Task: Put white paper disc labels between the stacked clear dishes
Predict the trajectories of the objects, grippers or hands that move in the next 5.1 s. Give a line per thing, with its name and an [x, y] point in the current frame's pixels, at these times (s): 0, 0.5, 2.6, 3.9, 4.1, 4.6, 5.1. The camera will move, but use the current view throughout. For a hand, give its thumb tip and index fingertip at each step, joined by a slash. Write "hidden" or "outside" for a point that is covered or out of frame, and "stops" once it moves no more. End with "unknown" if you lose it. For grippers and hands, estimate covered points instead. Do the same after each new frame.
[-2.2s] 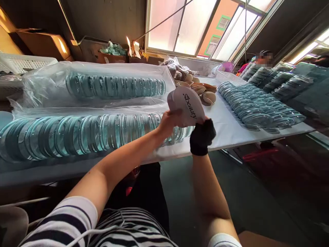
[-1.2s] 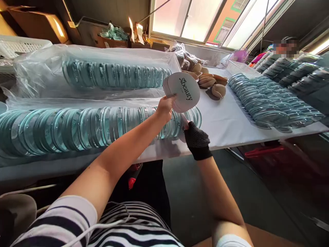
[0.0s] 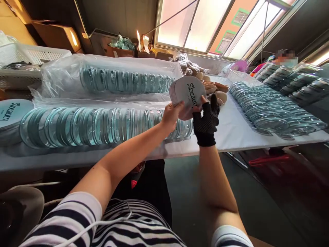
stack of white paper disc labels: [188, 97] [184, 91] hidden [159, 90] [159, 90] [147, 88] [144, 88]
white paper disc label: hidden hidden hidden hidden hidden [161, 144] [150, 123]

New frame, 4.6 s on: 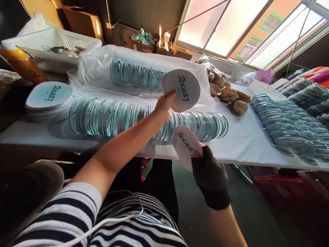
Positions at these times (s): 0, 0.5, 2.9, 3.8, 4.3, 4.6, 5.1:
stack of white paper disc labels: [181, 90] [176, 89] hidden [167, 84] [152, 78] [149, 86] [144, 88]
white paper disc label: [187, 148] [176, 125] hidden hidden hidden hidden hidden
white paper disc label: hidden hidden hidden hidden [181, 114] [158, 139] [152, 127]
right hand: [195, 148]/[196, 141] [178, 128]/[177, 130] [168, 125]/[167, 126] [170, 104]/[185, 83] [191, 122]/[195, 113] [162, 138]/[161, 127] [157, 132]/[156, 133]

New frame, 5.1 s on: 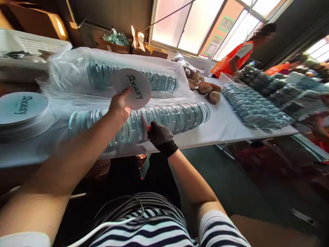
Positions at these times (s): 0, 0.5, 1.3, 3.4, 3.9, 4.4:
stack of white paper disc labels: [131, 89] [134, 88] [136, 85] [117, 82] [93, 77] [102, 86]
white paper disc label: hidden hidden hidden hidden [143, 114] [127, 135]
left hand: [132, 87]/[130, 83] [130, 84]/[130, 82] [135, 86]/[135, 85] [114, 84]/[114, 81] [93, 80]/[96, 78] [99, 87]/[103, 86]
right hand: [150, 129]/[150, 130] [148, 130]/[147, 134] [147, 101]/[152, 84] [143, 98]/[146, 89] [148, 114]/[153, 100] [131, 132]/[134, 129]

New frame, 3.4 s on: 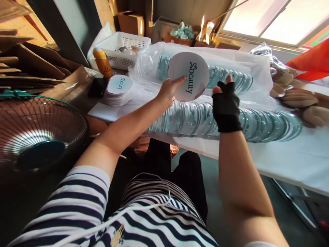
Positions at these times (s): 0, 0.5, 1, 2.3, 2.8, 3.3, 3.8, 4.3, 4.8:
stack of white paper disc labels: [189, 76] [173, 69] [174, 78] [130, 57] [119, 84] stops
white paper disc label: hidden [209, 112] [179, 127] hidden hidden hidden hidden hidden hidden
white paper disc label: hidden hidden hidden [220, 81] [169, 132] [165, 117] hidden hidden hidden
left hand: [185, 78]/[185, 75] [171, 72]/[173, 71] [172, 79]/[173, 79] [131, 62]/[123, 51] [160, 93]/[164, 96] [160, 97]/[166, 99] [160, 94]/[164, 97] [160, 92]/[163, 94] [164, 117]/[155, 93]
right hand: [209, 96]/[213, 87] [218, 113]/[227, 99] [184, 126]/[186, 124] [219, 91]/[232, 77] [172, 129]/[173, 113] [168, 118]/[168, 118] [159, 128]/[158, 129] [158, 126]/[156, 120] [249, 124]/[264, 123]

